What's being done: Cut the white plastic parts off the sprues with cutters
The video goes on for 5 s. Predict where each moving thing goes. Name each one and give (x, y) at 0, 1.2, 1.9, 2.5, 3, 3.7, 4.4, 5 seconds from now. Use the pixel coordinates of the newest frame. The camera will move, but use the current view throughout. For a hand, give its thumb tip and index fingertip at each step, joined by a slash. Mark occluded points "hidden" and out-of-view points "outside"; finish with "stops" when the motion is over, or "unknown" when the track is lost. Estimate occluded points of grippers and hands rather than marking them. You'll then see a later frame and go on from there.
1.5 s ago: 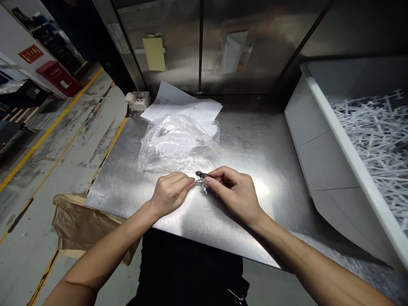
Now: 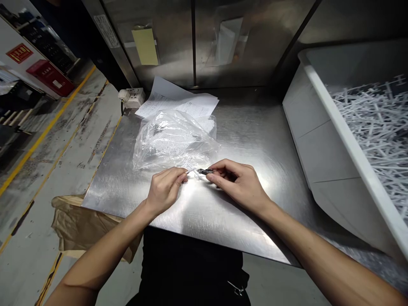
white plastic sprue: (193, 173) (193, 173) (191, 174) (195, 174) (200, 180) (201, 179) (200, 181) (199, 177)
left hand: (184, 173)/(188, 180) (185, 173)/(189, 176) (184, 173)/(188, 177) (186, 174)/(189, 178) (191, 182)/(195, 185) (193, 182)/(197, 182) (192, 181)/(195, 183) (191, 179)/(193, 181)

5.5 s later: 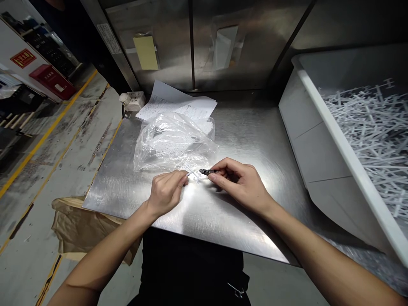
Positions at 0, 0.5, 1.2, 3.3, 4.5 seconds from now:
small black cutters: (207, 172) (206, 173) (204, 176) (210, 153) (220, 154)
right hand: (208, 174)/(211, 175) (207, 176)/(209, 177) (205, 179)/(208, 180) (214, 156)/(213, 154) (226, 153)/(214, 157)

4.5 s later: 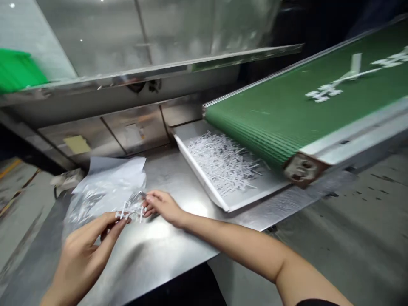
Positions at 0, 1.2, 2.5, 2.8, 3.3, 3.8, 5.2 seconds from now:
small black cutters: (144, 196) (141, 213) stops
white plastic sprue: (129, 212) (135, 224) (138, 225) (139, 225) (138, 223) (138, 224) (131, 221)
left hand: (125, 225)/(124, 222) (128, 229)/(132, 228) (126, 233)/(134, 231) (127, 232)/(135, 231) (130, 230)/(135, 229) (130, 230)/(134, 228) (122, 226)/(127, 227)
right hand: (143, 194)/(144, 200) (143, 212)/(143, 214) (141, 214)/(140, 216) (141, 215)/(141, 217) (143, 213)/(145, 218) (138, 218)/(141, 220) (141, 216)/(143, 218)

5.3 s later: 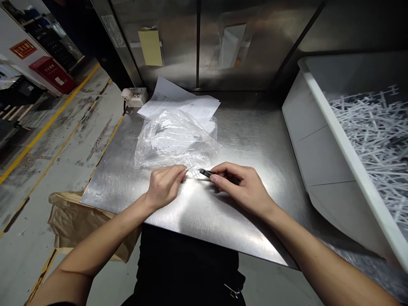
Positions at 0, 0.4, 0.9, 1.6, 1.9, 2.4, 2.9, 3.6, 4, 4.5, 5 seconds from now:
white plastic sprue: (193, 172) (193, 172) (194, 171) (193, 172) (193, 171) (200, 179) (201, 180) (200, 181) (201, 180) (202, 180) (196, 175)
left hand: (183, 172)/(188, 176) (185, 172)/(188, 176) (185, 171)/(187, 174) (185, 172)/(188, 175) (186, 171)/(188, 174) (191, 179)/(192, 182) (193, 181)/(193, 184) (191, 179)/(192, 183) (192, 180)/(192, 184) (195, 182)/(196, 180) (185, 175)/(187, 184)
right hand: (210, 175)/(208, 178) (209, 175)/(208, 177) (211, 171)/(210, 176) (208, 178)/(206, 179) (209, 175)/(209, 182) (212, 170)/(210, 172) (210, 173)/(208, 174) (209, 175)/(207, 177) (209, 176)/(207, 177) (209, 173)/(208, 180) (215, 168)/(213, 174)

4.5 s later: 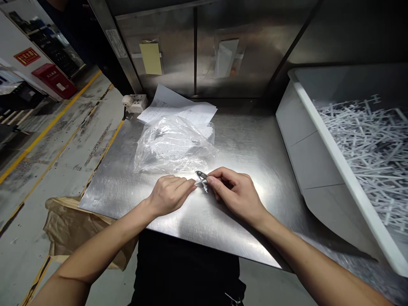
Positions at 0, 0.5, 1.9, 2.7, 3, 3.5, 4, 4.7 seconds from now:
small black cutters: (203, 176) (209, 171) (204, 177) (203, 179) (203, 180) (202, 177) (212, 169) (201, 175)
white plastic sprue: (201, 184) (194, 178) (192, 175) (191, 177) (191, 176) (191, 175) (192, 178) (64, 230)
left hand: (194, 185)/(195, 184) (184, 178)/(186, 187) (183, 175)/(187, 178) (184, 175)/(187, 179) (184, 175)/(187, 179) (184, 175)/(188, 178) (184, 179)/(189, 182) (67, 234)/(68, 235)
right hand: (207, 176)/(207, 183) (213, 171)/(211, 178) (207, 177)/(209, 184) (206, 182)/(207, 183) (206, 180)/(207, 182) (206, 177)/(208, 184) (214, 171)/(215, 175) (200, 177)/(202, 175)

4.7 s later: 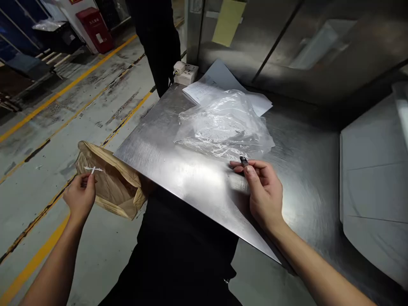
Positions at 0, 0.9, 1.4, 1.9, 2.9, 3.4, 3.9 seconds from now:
small black cutters: (245, 163) (168, 152) (145, 169) (160, 199) (320, 214) (316, 220) hidden
left hand: (95, 175)/(95, 175) (168, 195)/(166, 174) (170, 185)/(178, 192) (175, 203)/(183, 210) unknown
right hand: (246, 164)/(244, 164) (169, 152)/(172, 151) (145, 169)/(151, 172) (162, 198)/(162, 197) (329, 220)/(313, 215) (323, 227)/(312, 225) (329, 233)/(329, 237)

